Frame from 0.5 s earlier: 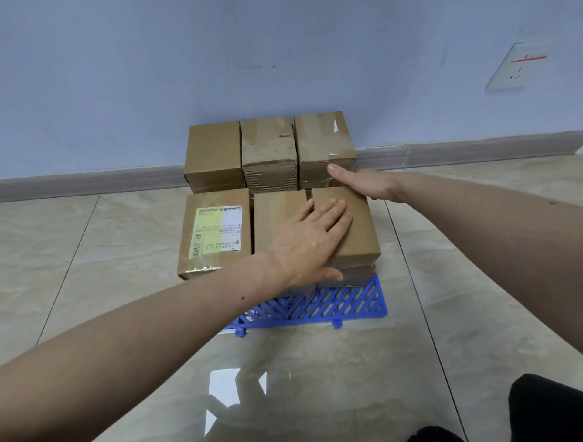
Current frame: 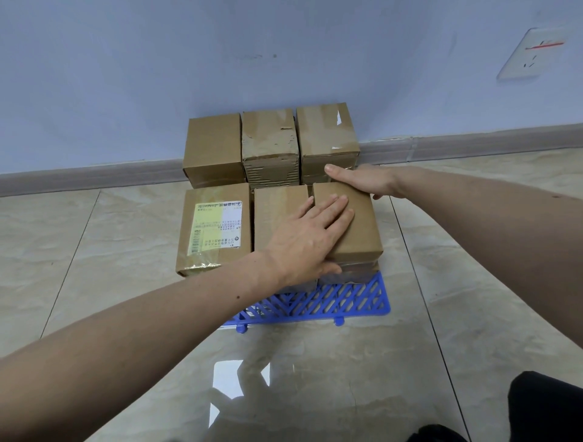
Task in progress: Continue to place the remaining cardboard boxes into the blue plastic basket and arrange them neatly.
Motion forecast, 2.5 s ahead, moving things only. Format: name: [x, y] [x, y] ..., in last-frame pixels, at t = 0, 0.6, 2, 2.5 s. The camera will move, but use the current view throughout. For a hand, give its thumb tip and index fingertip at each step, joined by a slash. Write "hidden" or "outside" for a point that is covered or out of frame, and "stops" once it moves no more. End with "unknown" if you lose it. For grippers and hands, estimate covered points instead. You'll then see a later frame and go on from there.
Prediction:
left hand: [340, 265]/[352, 203] [338, 268]/[353, 207] [246, 240]/[199, 182] [247, 245]/[206, 185]
right hand: [322, 166]/[329, 186] [320, 172]/[331, 192] [349, 201]/[371, 205] [343, 197]/[363, 205]

